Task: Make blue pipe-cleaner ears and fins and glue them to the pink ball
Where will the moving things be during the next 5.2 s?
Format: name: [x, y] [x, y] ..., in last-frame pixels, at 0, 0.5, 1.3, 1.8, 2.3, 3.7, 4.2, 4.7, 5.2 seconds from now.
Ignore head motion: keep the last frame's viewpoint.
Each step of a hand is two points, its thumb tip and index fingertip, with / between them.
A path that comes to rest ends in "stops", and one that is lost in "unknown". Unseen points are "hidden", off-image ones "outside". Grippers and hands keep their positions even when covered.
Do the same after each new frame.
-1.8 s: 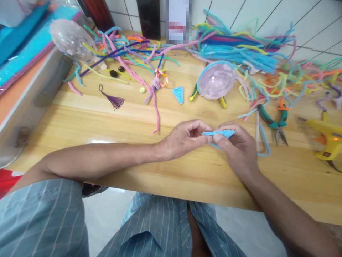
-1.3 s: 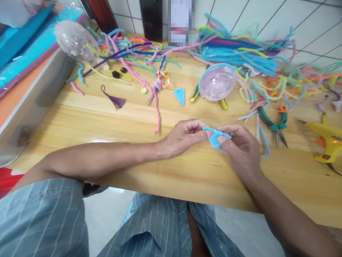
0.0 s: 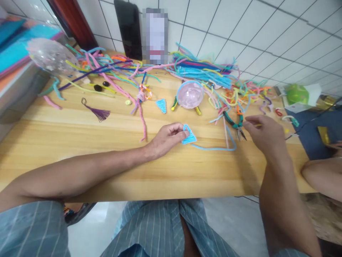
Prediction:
blue woven pipe-cleaner triangle: [189, 135] [190, 137] [195, 138] [198, 138] [186, 126] stops
green-handled pliers: [237, 125] [257, 124] [203, 129] [212, 130] [230, 117] [210, 138] [203, 140] stops
left hand: [198, 135]/[183, 138] [197, 136]/[184, 139] [202, 129]/[191, 138] [210, 130]/[195, 135] [193, 118]/[185, 124] [189, 119]/[184, 124] [190, 121]/[186, 127] stops
right hand: [243, 122]/[244, 121] [256, 112]/[262, 122] [230, 156]/[228, 174] [199, 138]/[194, 124] [220, 126]/[214, 116] [210, 146]/[205, 147] [202, 147]/[196, 150] stops

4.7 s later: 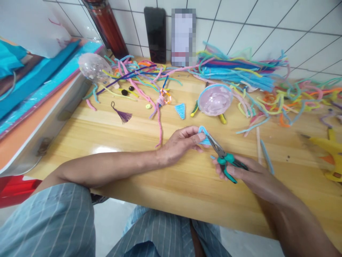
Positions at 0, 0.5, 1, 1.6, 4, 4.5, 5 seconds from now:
blue woven pipe-cleaner triangle: [205, 137] [204, 137] [204, 138] [202, 134] [201, 149] [204, 151] [206, 151]
green-handled pliers: [224, 158] [223, 158] [222, 157] [223, 158] [283, 164] [299, 166] [222, 172]
left hand: [211, 135]/[206, 138] [209, 135]/[207, 136] [210, 138]/[208, 141] [209, 132]/[208, 137] [201, 154]/[204, 142] [204, 155]/[203, 152] [204, 154]/[204, 151]
right hand: [223, 165]/[215, 167] [222, 165]/[215, 167] [215, 163]/[214, 165] [220, 167]/[216, 168] [281, 164]/[281, 164] [298, 170]/[294, 164] [228, 176]/[221, 167]

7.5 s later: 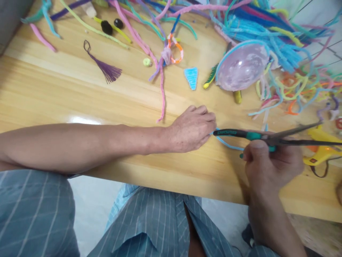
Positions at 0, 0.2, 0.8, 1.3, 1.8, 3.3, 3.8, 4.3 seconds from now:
blue woven pipe-cleaner triangle: [215, 131] [215, 131] [209, 130] [221, 119] [225, 131] [233, 141] [228, 128] [224, 130]
green-handled pliers: hidden [294, 137] [288, 153] [281, 150] stops
left hand: [208, 132]/[209, 131] [208, 133]/[209, 130] [208, 131]/[207, 128] [242, 121]/[221, 118] [246, 138]/[225, 131] [246, 138]/[233, 133] [241, 135]/[217, 126] [243, 140]/[226, 129]

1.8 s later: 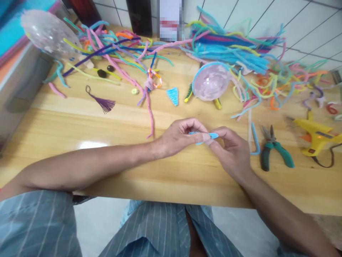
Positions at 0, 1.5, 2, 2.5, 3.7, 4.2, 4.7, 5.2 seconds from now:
blue woven pipe-cleaner triangle: [205, 137] [213, 145] [208, 134] [205, 137] [203, 139] [203, 140] [208, 134] [206, 140]
left hand: [217, 142]/[205, 137] [217, 141]/[213, 138] [215, 139]/[200, 134] [216, 144]/[206, 136] [214, 147]/[201, 138] [216, 147]/[201, 137] [212, 136]/[202, 134] [216, 146]/[201, 143]
right hand: [205, 139]/[208, 139] [213, 140]/[212, 141] [214, 136]/[216, 131] [205, 143]/[208, 135] [202, 146]/[205, 139] [204, 144]/[204, 138] [210, 140]/[213, 130] [208, 140]/[210, 138]

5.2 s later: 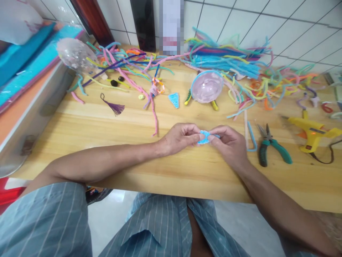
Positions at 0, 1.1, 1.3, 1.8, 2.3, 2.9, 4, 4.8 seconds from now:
blue woven pipe-cleaner triangle: [205, 137] [203, 132] [202, 130] [200, 131] [197, 122] [198, 131] [201, 129] [201, 125]
long bent blue pipe cleaner: [251, 150] [252, 148] [268, 151] [225, 150] [223, 151] [216, 153] [216, 151] [210, 145]
left hand: [212, 140]/[201, 140] [207, 134]/[204, 129] [202, 128]/[200, 126] [206, 118]/[205, 128] [205, 127]/[199, 122] [207, 130]/[206, 125] [209, 130]/[201, 128] [206, 128]/[203, 125]
right hand: [206, 137]/[208, 135] [264, 131]/[264, 133] [277, 122]/[284, 120] [201, 124]/[210, 131] [220, 122]/[210, 124] [204, 129]/[210, 132] [220, 119]/[213, 123] [211, 127]/[208, 126]

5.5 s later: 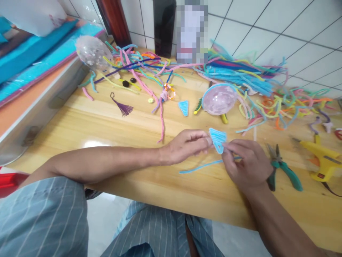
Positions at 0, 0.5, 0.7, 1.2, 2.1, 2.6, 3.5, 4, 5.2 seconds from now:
blue woven pipe-cleaner triangle: [217, 139] [216, 136] [216, 136] [215, 136] [208, 133] [211, 139] [212, 141] [212, 141] [204, 128]
long bent blue pipe cleaner: [218, 162] [217, 164] [216, 164] [217, 163] [222, 160] [217, 162] [218, 163] [218, 164] [249, 157]
left hand: [220, 141]/[207, 149] [224, 150]/[209, 150] [222, 149]/[208, 150] [215, 148]/[207, 149] [212, 141]/[205, 147] [218, 153]/[207, 154] [214, 156]/[210, 155] [214, 154]/[211, 154] [214, 136]/[205, 142]
right hand: [222, 147]/[218, 146] [222, 148]/[213, 147] [221, 147]/[213, 149] [222, 144]/[213, 146] [220, 141]/[217, 141] [215, 144]/[218, 151] [213, 147]/[216, 151] [214, 146]/[216, 151] [232, 144]/[234, 137]

